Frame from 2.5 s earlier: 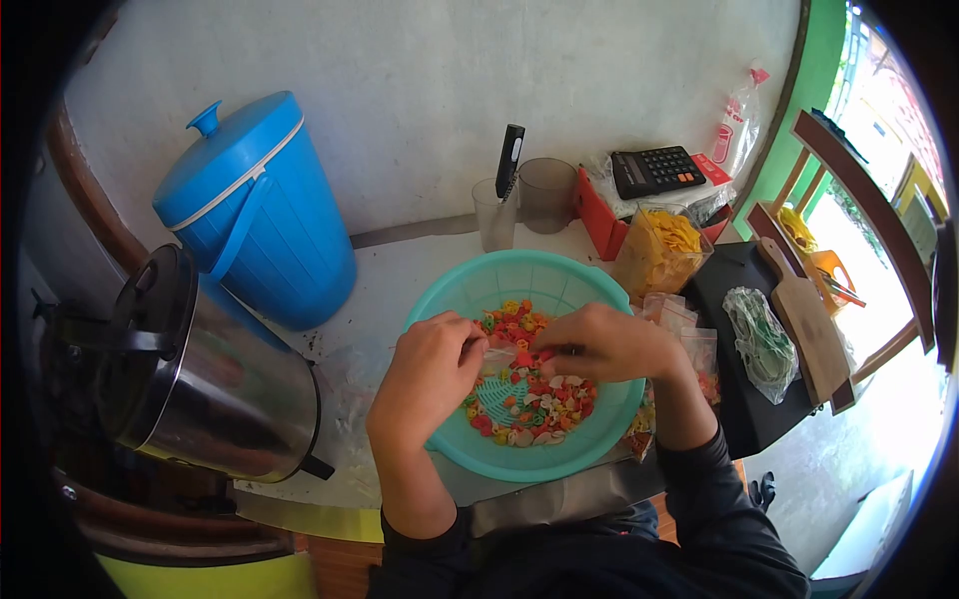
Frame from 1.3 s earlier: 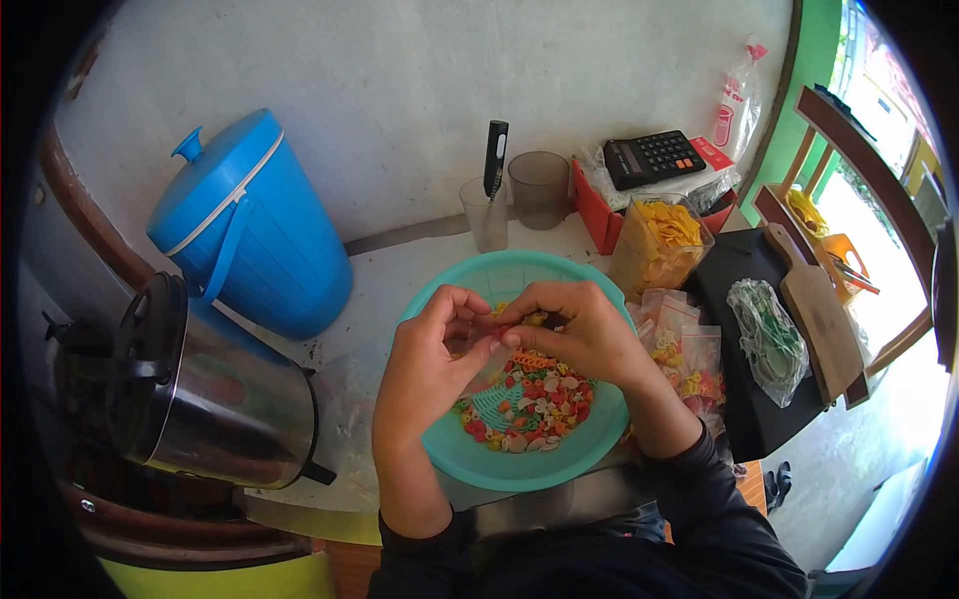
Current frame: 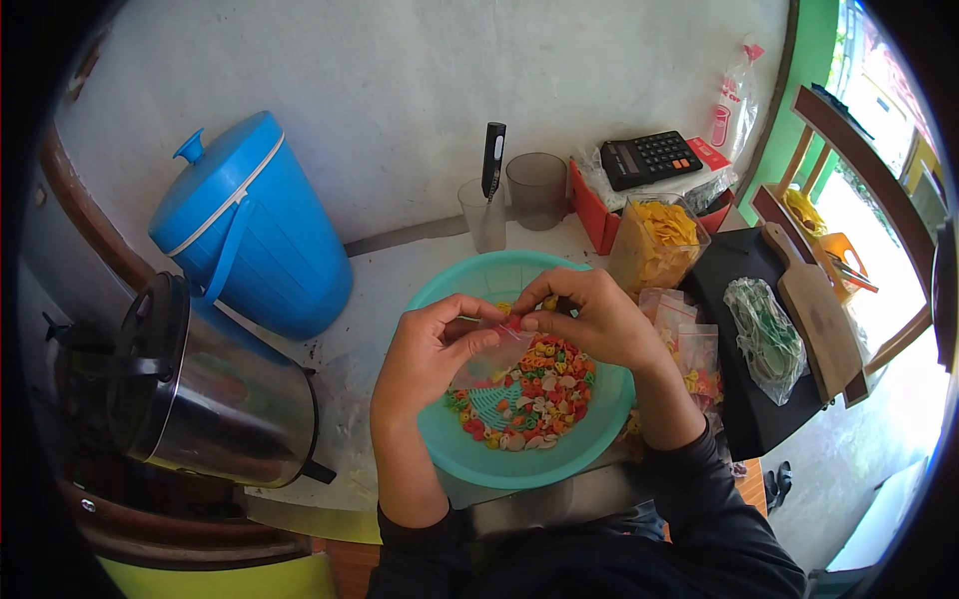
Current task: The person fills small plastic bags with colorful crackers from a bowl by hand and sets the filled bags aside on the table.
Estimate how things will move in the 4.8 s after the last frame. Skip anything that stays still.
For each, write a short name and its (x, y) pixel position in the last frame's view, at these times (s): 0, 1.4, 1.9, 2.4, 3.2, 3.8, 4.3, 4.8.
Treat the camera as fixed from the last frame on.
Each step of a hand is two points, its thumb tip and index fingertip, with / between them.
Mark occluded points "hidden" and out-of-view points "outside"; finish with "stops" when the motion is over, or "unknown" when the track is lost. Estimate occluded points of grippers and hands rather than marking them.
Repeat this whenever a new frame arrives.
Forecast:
small clear zip bag: (501, 349) (506, 360) (513, 361) (506, 361) (481, 356) (470, 364) (458, 355) (465, 356)
handful of colorful crackers: (512, 322) (516, 354) (511, 374) (503, 368) (464, 378) (453, 391) (448, 383) (452, 380)
left hand: (497, 337)/(497, 319) (490, 352)/(495, 344) (495, 339)/(485, 337) (492, 339)/(493, 332) (469, 343)/(468, 338) (467, 343)/(457, 340) (447, 349)/(444, 335) (450, 348)/(451, 337)
right hand: (526, 324)/(523, 308) (533, 349)/(527, 331) (530, 319)/(528, 308) (524, 344)/(519, 328) (530, 379)/(520, 372) (504, 419)/(496, 412) (491, 433)/(484, 423) (508, 424)/(498, 416)

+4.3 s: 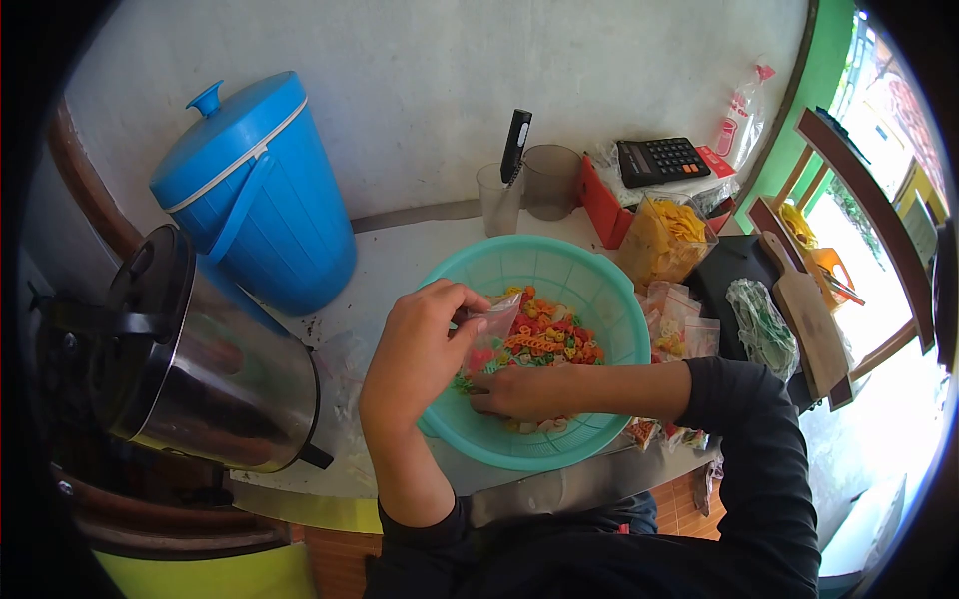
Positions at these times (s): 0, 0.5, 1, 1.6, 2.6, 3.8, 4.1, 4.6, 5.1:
small clear zip bag: (490, 329) (495, 332) (518, 342) (529, 342) (531, 337) (536, 337) (533, 336) (533, 331) (528, 325)
handful of colorful crackers: hidden hidden (543, 308) (544, 311) (539, 313) (539, 330) hidden hidden hidden
left hand: (480, 322)/(477, 309) (481, 322)/(481, 311) (506, 336)/(509, 326) (509, 332)/(517, 321) (525, 324)/(522, 312) (534, 330)/(529, 317) (518, 331)/(520, 319) (514, 328)/(518, 315) (522, 321)/(521, 309)
right hand: (502, 416)/(495, 406) (521, 407)/(511, 399) (547, 319)/(545, 295) (547, 328)/(553, 300) (557, 321)/(556, 307) (552, 324)/(552, 307) (550, 301)/(561, 301) (556, 296)/(551, 280) (542, 308)/(543, 295)

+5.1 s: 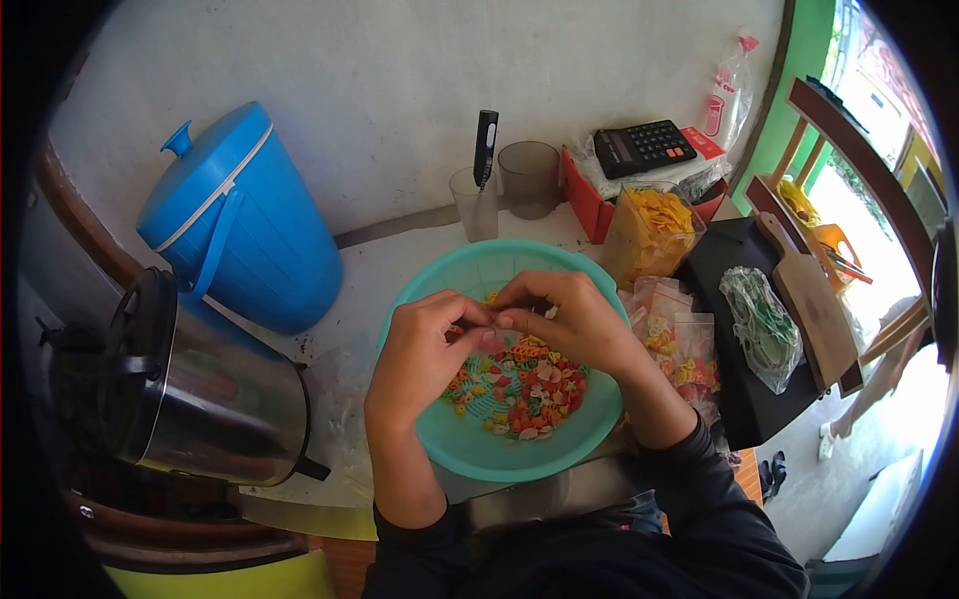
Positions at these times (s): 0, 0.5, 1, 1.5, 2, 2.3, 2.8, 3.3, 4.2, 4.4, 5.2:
small clear zip bag: (491, 338) (498, 344) (500, 320) (493, 322) (496, 327) (502, 321) (507, 323) (504, 320) (479, 315) (514, 315) (696, 317)
left hand: (487, 334)/(484, 323) (496, 336)/(490, 316) (500, 338)/(491, 303) (498, 324)/(488, 313) (497, 328)/(484, 319) (490, 319)/(474, 311) (488, 324)/(477, 317) (501, 326)/(489, 316) (452, 308)/(438, 310) (480, 301)/(466, 302) (673, 460)/(691, 428)
right hand: (503, 321)/(506, 307) (513, 342)/(512, 325) (518, 309)/(516, 277) (514, 324)/(504, 294) (519, 320)/(517, 288) (527, 309)/(521, 277) (522, 318)/(515, 290) (517, 324)/(514, 295) (490, 364)/(477, 333) (537, 352)/(524, 285) (698, 357)/(709, 322)

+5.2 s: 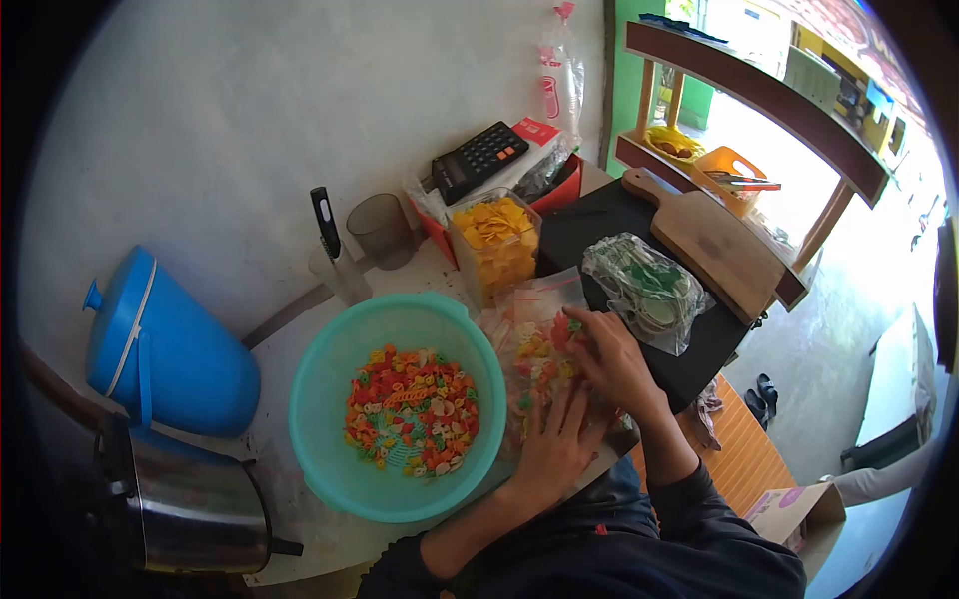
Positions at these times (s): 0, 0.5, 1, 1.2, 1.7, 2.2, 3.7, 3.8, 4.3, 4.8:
left hand: (595, 452)/(600, 417) (590, 454)/(592, 415) (563, 507)/(561, 466) (497, 572)/(501, 537) (319, 540)/(311, 534) (340, 536)/(317, 525) (362, 403)/(346, 385) (352, 396)/(343, 383) (364, 398)/(350, 382) (354, 398)/(352, 392)
right hand: (571, 349)/(569, 312) (564, 367)/(560, 329) (512, 399)/(498, 380) (454, 469)/(436, 467) (389, 586)/(369, 583) (353, 514)/(330, 509) (358, 397)/(345, 356) (362, 392)/(345, 354) (355, 386)/(331, 343) (362, 394)/(330, 355)

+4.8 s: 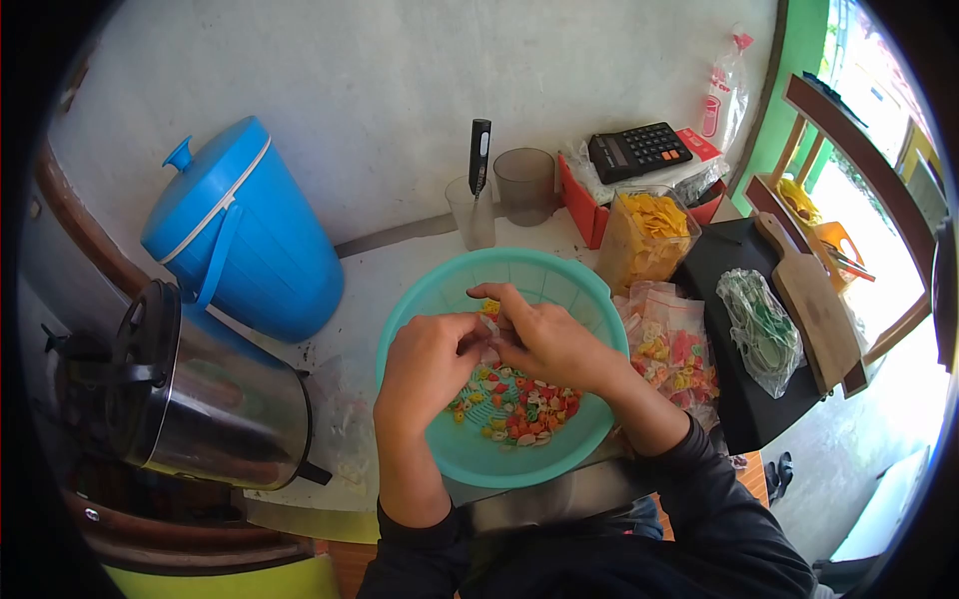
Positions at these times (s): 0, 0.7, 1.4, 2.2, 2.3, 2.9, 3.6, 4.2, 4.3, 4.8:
small clear zip bag: (489, 341) (449, 344) (453, 344) (479, 354) (479, 353) (485, 357) (448, 344) (459, 349) stops
left hand: (482, 345)/(481, 338) (425, 330)/(439, 319) (443, 334)/(457, 321) (463, 334)/(471, 314) (464, 330)/(471, 308) (487, 336)/(489, 316) (437, 339)/(427, 337) (443, 342)/(433, 342) stops
right hand: (495, 343)/(476, 292) (492, 409)/(470, 393) (489, 358)/(483, 350) (492, 338)/(483, 321) (490, 341)/(481, 325) (496, 345)/(503, 334) (503, 401)/(493, 393) (508, 434)/(481, 424) (511, 431)/(489, 422) (511, 436)/(491, 434)

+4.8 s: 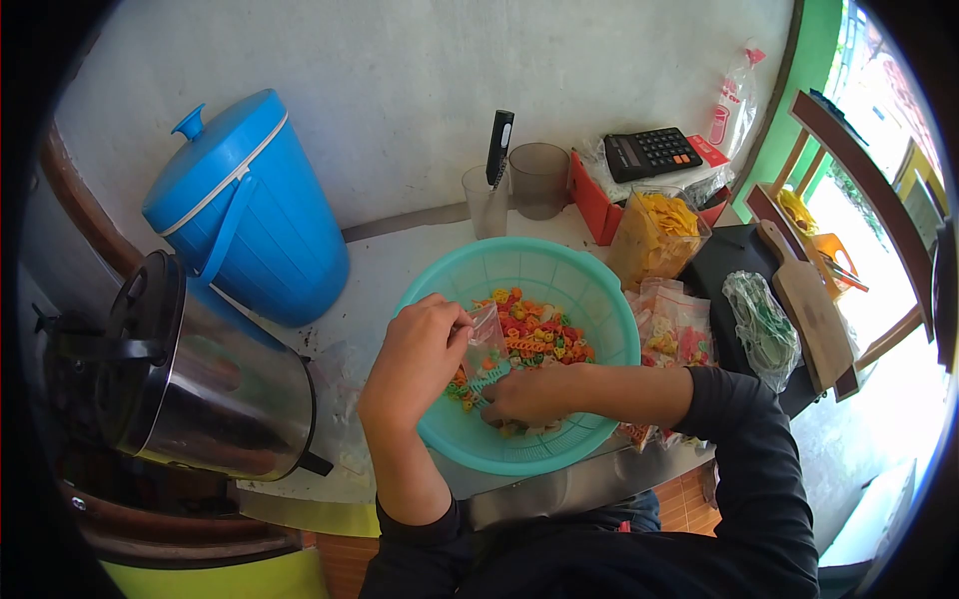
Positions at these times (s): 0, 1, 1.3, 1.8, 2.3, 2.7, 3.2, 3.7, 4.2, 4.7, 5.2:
small clear zip bag: (484, 338) (491, 355) (516, 366) (519, 366) (514, 359) (508, 362) (508, 362) (519, 357) (514, 351) (521, 352) (510, 344)
left hand: (466, 330)/(462, 324) (478, 331)/(469, 338) (502, 353)/(496, 346) (499, 352)/(491, 341) (493, 348)/(490, 336) (492, 351)/(488, 333) (508, 354)/(506, 332) (505, 354)/(510, 338) (498, 343)/(505, 331) (502, 349)/(509, 336) (500, 327)/(503, 314)
right hand: (524, 426)/(503, 424) (521, 382)/(513, 373) (531, 339)/(525, 325) (519, 343)/(518, 330) (519, 343)/(520, 324) (508, 350)/(510, 327) (525, 359)/(515, 339) (526, 293)/(531, 293) (528, 307)/(529, 295) (540, 305)/(526, 296) (522, 323)/(526, 305)

